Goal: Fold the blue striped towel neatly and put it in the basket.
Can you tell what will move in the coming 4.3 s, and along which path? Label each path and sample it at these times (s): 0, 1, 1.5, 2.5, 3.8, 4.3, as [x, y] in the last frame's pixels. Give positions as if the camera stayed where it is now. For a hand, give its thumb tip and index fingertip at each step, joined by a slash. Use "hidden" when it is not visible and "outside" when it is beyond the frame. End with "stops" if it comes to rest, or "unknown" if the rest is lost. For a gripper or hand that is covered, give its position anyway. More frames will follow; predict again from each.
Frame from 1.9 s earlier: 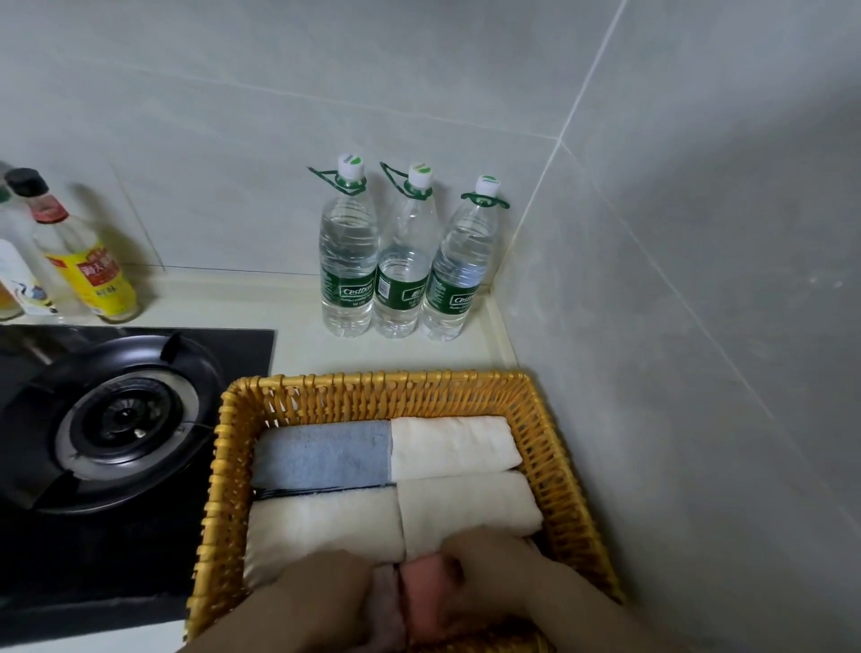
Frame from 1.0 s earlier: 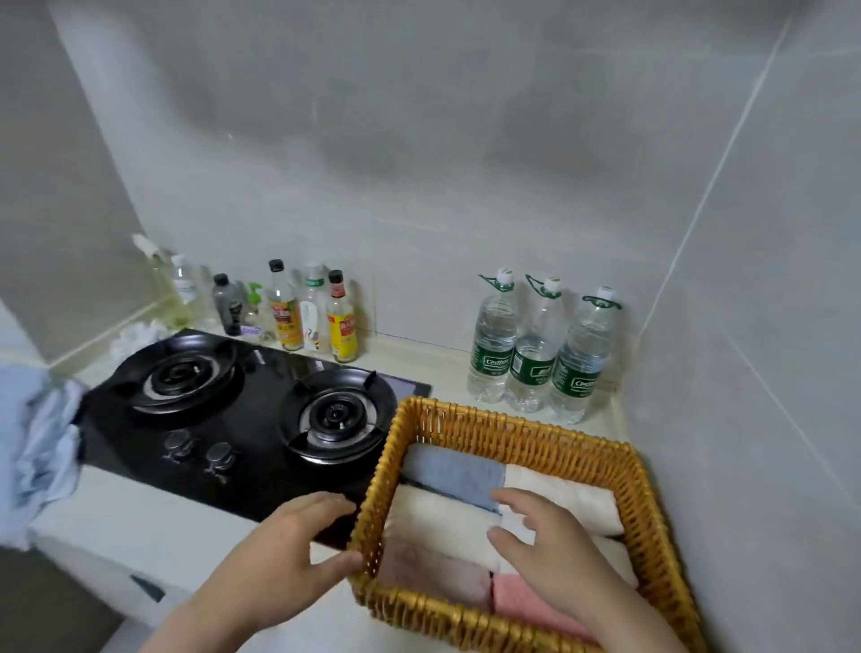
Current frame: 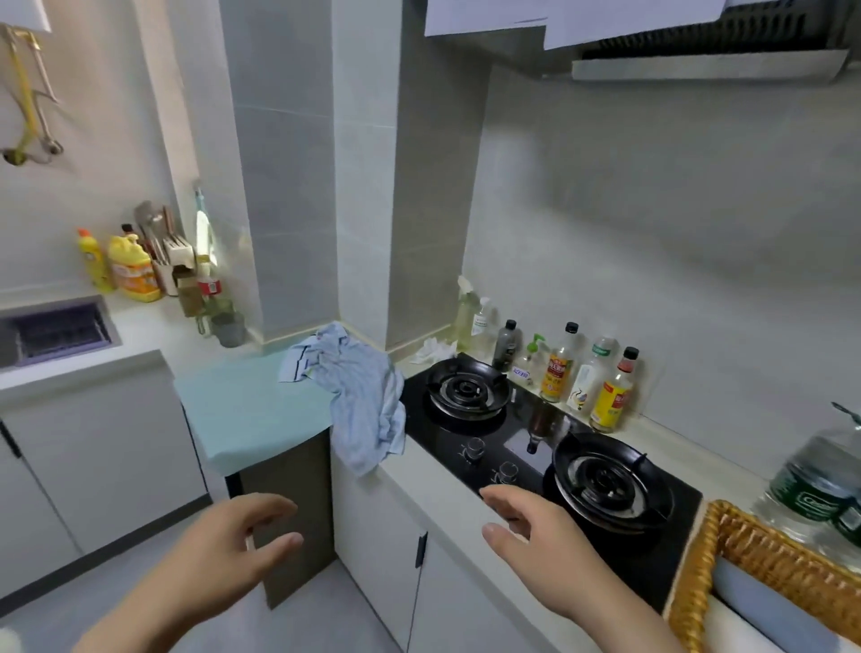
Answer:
blue striped towel: [361, 397] [361, 397] [361, 397] [332, 356] [294, 393] [287, 384]
left hand: [305, 535]/[303, 508] [265, 375]/[267, 372] [302, 338]/[304, 338] [304, 305]/[301, 308] [267, 341]/[259, 348] [245, 340]/[249, 346]
right hand: [482, 524]/[475, 489] [356, 384]/[354, 369] [366, 368]/[369, 364] [338, 357]/[333, 354] [307, 397]/[307, 388] [317, 388]/[311, 385]

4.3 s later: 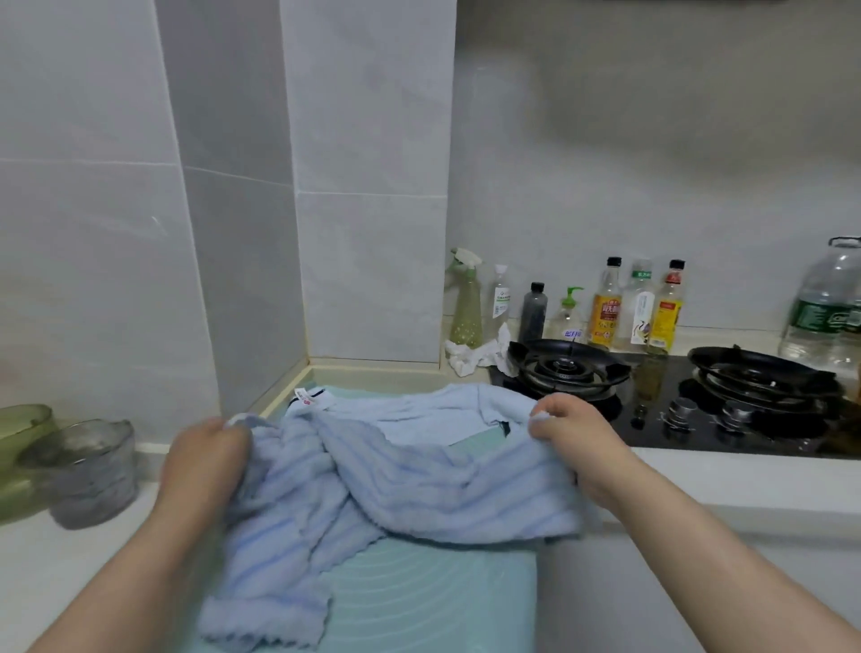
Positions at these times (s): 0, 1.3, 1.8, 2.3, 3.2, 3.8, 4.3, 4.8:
blue striped towel: [377, 491] [388, 539] [402, 535] [381, 545] [378, 546] [380, 547] [377, 550] [396, 524]
left hand: [244, 442]/[252, 457] [224, 586]/[189, 622] [313, 612]/[305, 586] [322, 617]/[318, 621] [339, 614]/outside [327, 636]/[313, 637] [314, 619]/outside outside
right hand: [535, 431]/[533, 429] [391, 574]/[385, 595] [387, 585]/[396, 603] [372, 602]/[372, 613] [343, 628]/[327, 635] [348, 632]/[308, 649] [423, 488]/[398, 480] [398, 424]/[386, 438]

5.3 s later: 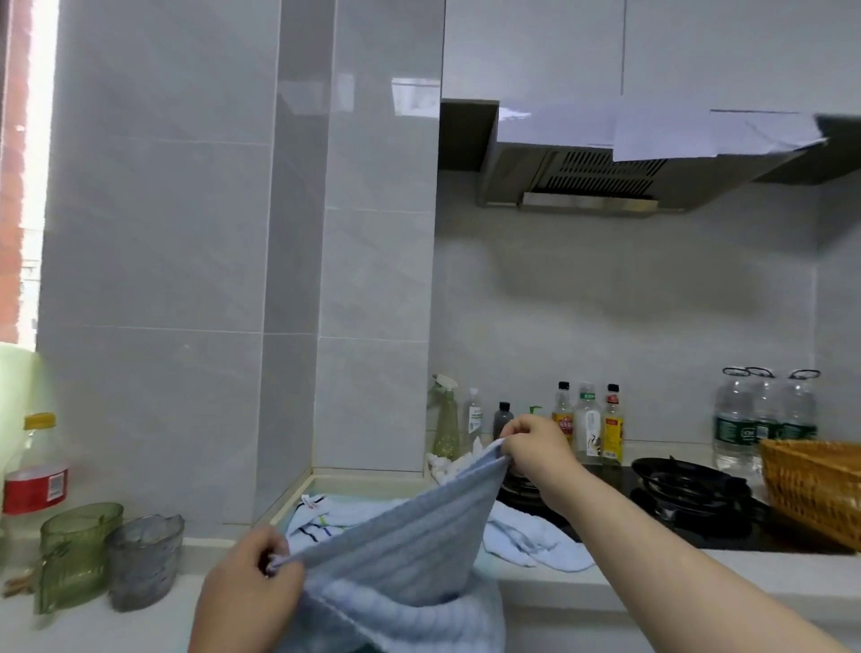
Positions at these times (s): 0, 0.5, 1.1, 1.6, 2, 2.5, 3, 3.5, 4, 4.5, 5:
blue striped towel: [404, 572] [355, 505] [371, 493] [372, 468] [377, 458] [382, 466] [378, 481] [360, 491] [357, 543] [351, 576] [347, 639]
left hand: [281, 589]/[274, 579] [218, 369]/[232, 372] [243, 344]/[238, 352] [200, 346]/[194, 332] [187, 337]/[178, 314] [218, 356]/[231, 343] [172, 365]/[189, 332] [141, 362]/[156, 336] [207, 404]/[214, 394] [248, 445]/[252, 450] [180, 650]/[205, 631]
right hand: [518, 450]/[500, 444] [496, 432]/[484, 430] [566, 400]/[549, 401] [536, 372]/[534, 374] [536, 351]/[527, 350] [528, 355]/[524, 350] [542, 376]/[533, 372] [556, 337]/[544, 347] [501, 406]/[509, 430] [461, 460]/[456, 466] [492, 611]/[473, 593]

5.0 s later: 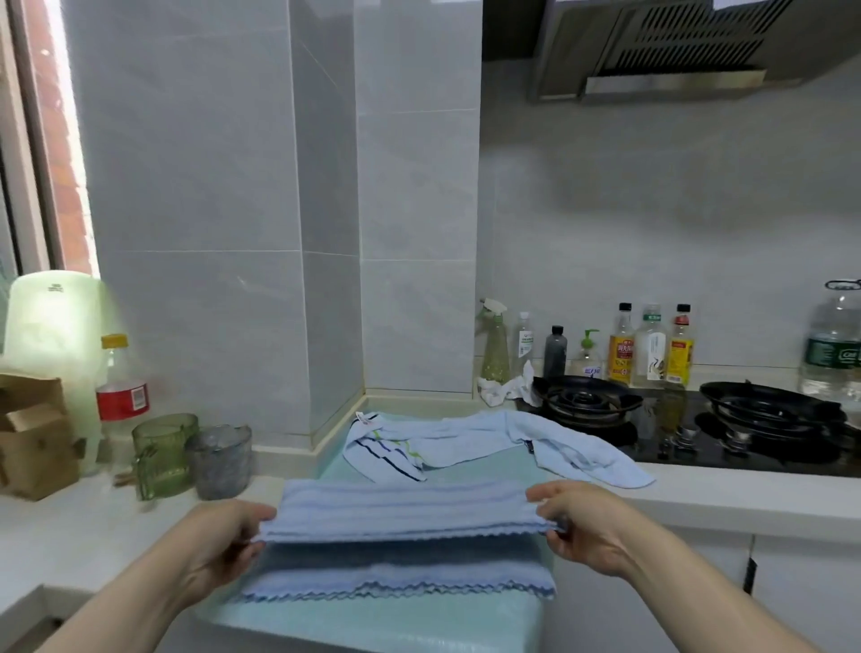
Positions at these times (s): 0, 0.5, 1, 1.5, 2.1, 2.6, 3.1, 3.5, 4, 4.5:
blue striped towel: [404, 536] [404, 541] [402, 541] [401, 540] [402, 541] [403, 538] [405, 537] [400, 542] [410, 537] [425, 535]
left hand: [255, 536]/[275, 522] [275, 564]/[277, 543] [295, 508]/[310, 482] [294, 501]/[303, 471] [297, 503]/[279, 479] [299, 529]/[284, 518] [298, 529]/[302, 490] [265, 565]/[269, 530] [387, 551]/[372, 505] [487, 555]/[453, 496]
right hand: [545, 519]/[526, 502] [540, 563]/[516, 530] [505, 500]/[497, 488] [518, 508]/[498, 489] [516, 498]/[512, 479] [533, 536]/[516, 515] [528, 551]/[526, 516] [544, 563]/[532, 527] [529, 528]/[521, 493] [546, 504]/[527, 450]

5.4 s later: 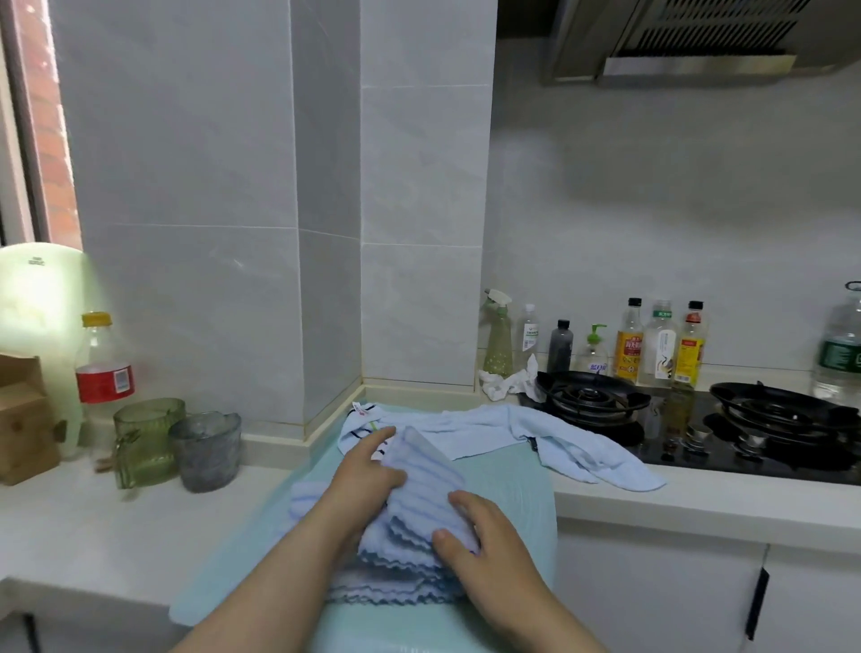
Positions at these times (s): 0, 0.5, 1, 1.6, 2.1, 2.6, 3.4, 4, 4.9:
blue striped towel: [404, 518] [342, 534] [346, 547] [349, 541] [354, 506] [404, 500] [412, 531] [401, 534] [401, 552]
left hand: [396, 478]/[401, 431] [283, 517]/[311, 496] [342, 503]/[342, 472] [351, 510]/[336, 481] [335, 472]/[361, 434] [363, 462]/[375, 463] [350, 503]/[366, 490] [347, 475]/[375, 494] [342, 550]/[367, 535]
right hand: [432, 535]/[443, 495] [402, 560]/[391, 501] [364, 506]/[381, 483] [375, 514]/[378, 517] [423, 481]/[372, 434] [461, 479]/[448, 469] [489, 513]/[477, 508] [461, 485]/[444, 507] [452, 550]/[439, 528]

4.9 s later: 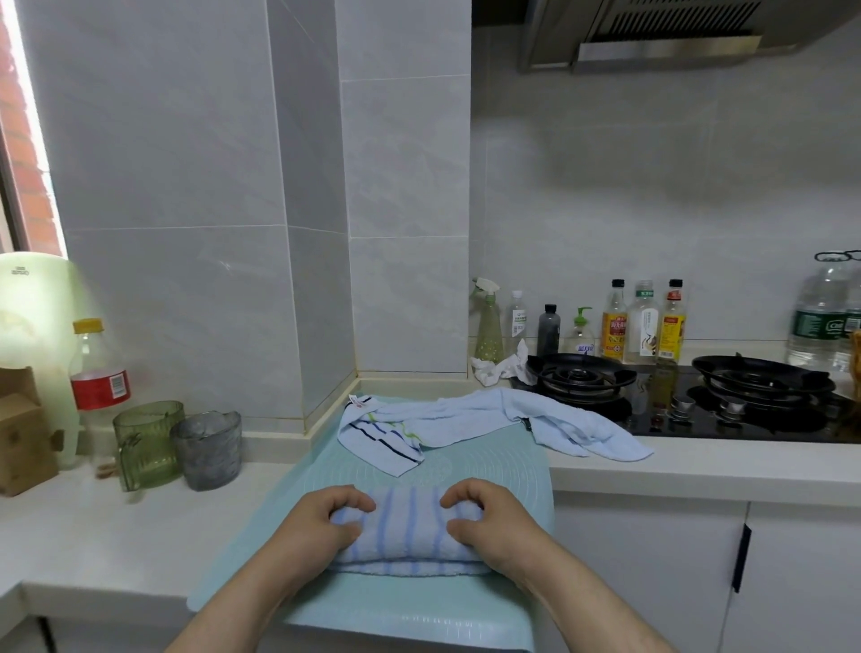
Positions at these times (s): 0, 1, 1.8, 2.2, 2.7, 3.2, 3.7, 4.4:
blue striped towel: [408, 530] [405, 499] [411, 490] [409, 489] [409, 490] [423, 391] [564, 295] [842, 256]
left hand: [351, 533]/[374, 517] [368, 500]/[374, 469] [349, 492]/[358, 465] [349, 498]/[356, 469] [348, 509]/[353, 476] [364, 405]/[363, 373] [499, 305]/[494, 282] [775, 264]/[756, 244]
right hand: [456, 525]/[443, 506] [454, 499]/[443, 469] [467, 507]/[453, 462] [464, 498]/[454, 453] [465, 508]/[453, 460] [485, 415]/[479, 367] [641, 314]/[638, 269] outside

